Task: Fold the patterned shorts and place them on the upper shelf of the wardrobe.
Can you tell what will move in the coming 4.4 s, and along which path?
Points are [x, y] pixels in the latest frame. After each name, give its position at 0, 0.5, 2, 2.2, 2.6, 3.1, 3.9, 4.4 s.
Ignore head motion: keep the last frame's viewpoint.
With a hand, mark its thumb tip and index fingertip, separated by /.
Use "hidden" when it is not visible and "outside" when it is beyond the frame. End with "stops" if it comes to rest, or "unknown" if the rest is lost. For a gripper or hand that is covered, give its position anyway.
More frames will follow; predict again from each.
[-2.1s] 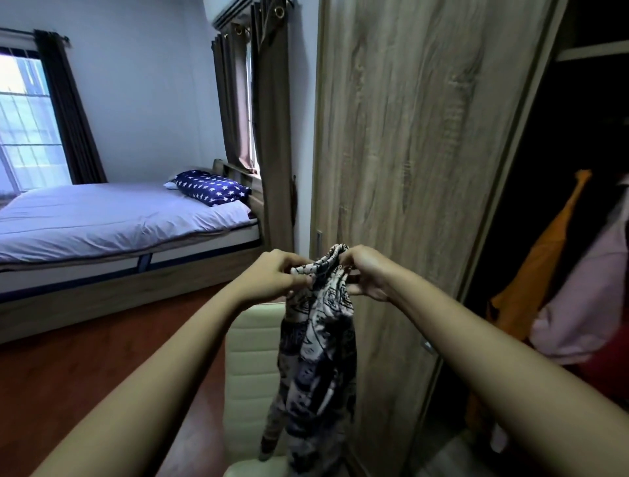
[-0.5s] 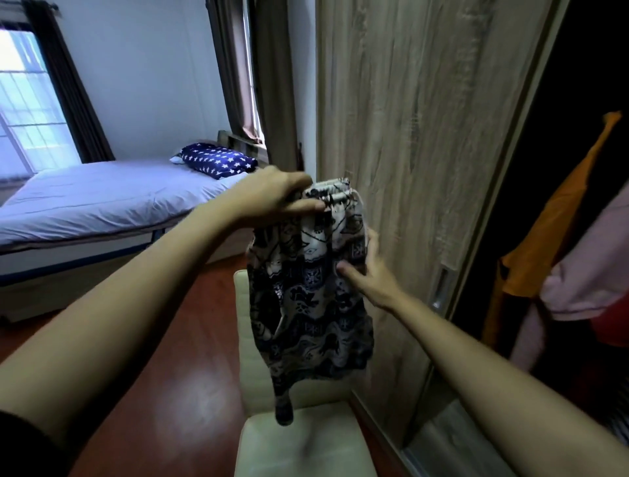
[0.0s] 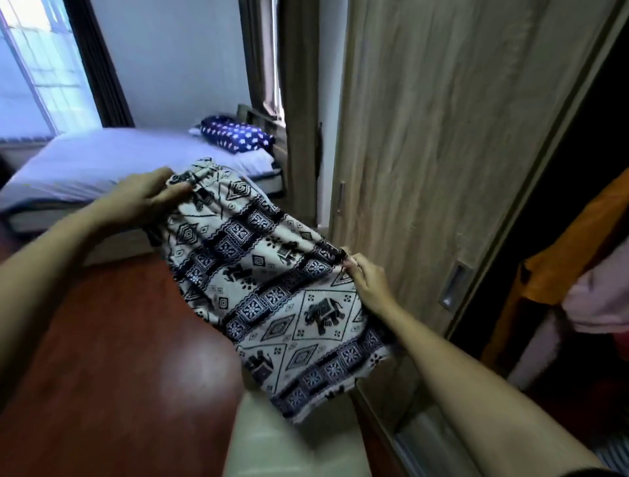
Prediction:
black and white patterned shorts: [273, 287] [259, 366] [270, 453] [273, 452] [301, 454] [310, 457] [301, 461] [297, 459]
right hand: [346, 255]/[342, 264] [328, 361]/[341, 371] [339, 411]/[339, 396] [319, 433]/[320, 419] [325, 439]/[325, 422] [329, 449]/[329, 425] [329, 440]/[340, 424] [301, 459]/[302, 437]

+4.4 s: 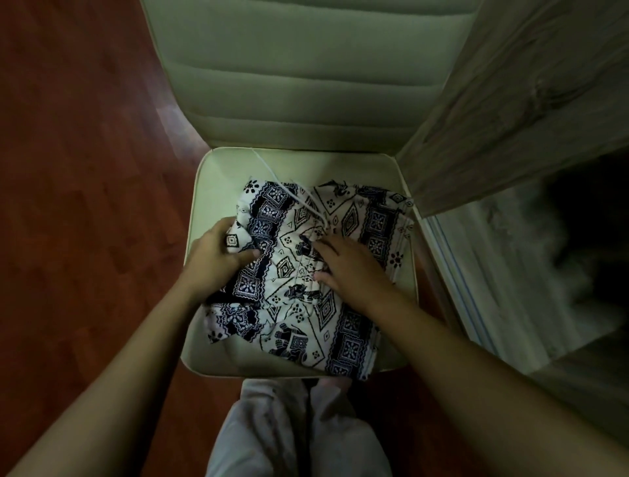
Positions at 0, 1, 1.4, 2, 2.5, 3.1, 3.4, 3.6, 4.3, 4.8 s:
black and white patterned shorts: [305, 270] [328, 265] [331, 265] [334, 277] [336, 273] [353, 269] [339, 263] [338, 262] [335, 260] [385, 211]
left hand: [261, 251]/[246, 223] [280, 310]/[318, 279] [247, 234]/[240, 259] [240, 251]/[232, 266] [267, 226]/[262, 242] [287, 225]/[280, 246] [245, 222]/[236, 235] [248, 224]/[238, 235] [292, 239]/[263, 250] [323, 166]/[269, 171]
right hand: [311, 272]/[313, 237] [388, 279]/[396, 255] [408, 231]/[422, 227] [425, 257]/[423, 251] [418, 243]/[414, 239] [426, 244]/[417, 242] [439, 239]/[424, 241] [415, 234]/[420, 236] [366, 248]/[398, 237] [465, 191]/[506, 192]

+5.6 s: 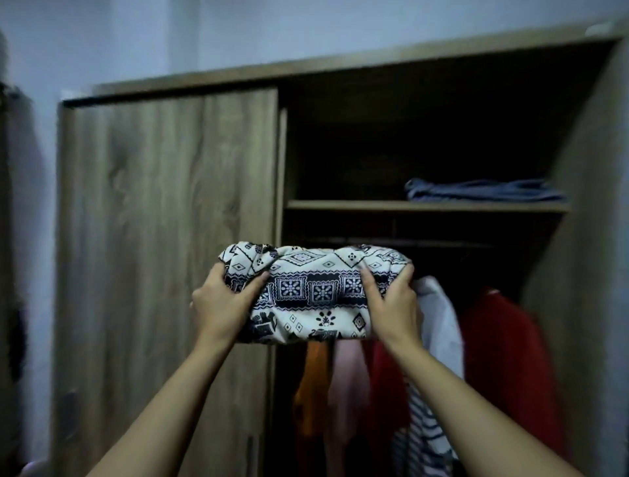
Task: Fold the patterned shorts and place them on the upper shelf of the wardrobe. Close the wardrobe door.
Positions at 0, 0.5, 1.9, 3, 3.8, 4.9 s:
black and white patterned shorts: [314, 293] [433, 197] [479, 176] hidden hidden hidden
wooden sliding wardrobe door: [167, 285] [167, 285] [167, 285] [167, 285] [204, 335] [374, 334]
left hand: [269, 272]/[243, 269] [395, 170]/[370, 170] [460, 172]/[457, 166] [270, 338]/[267, 311] [254, 370]/[242, 344] [432, 409]/[426, 375]
right hand: [364, 267]/[401, 263] [488, 160]/[526, 160] [516, 179]/[515, 174] [269, 463]/[265, 442] outside/[251, 467] outside

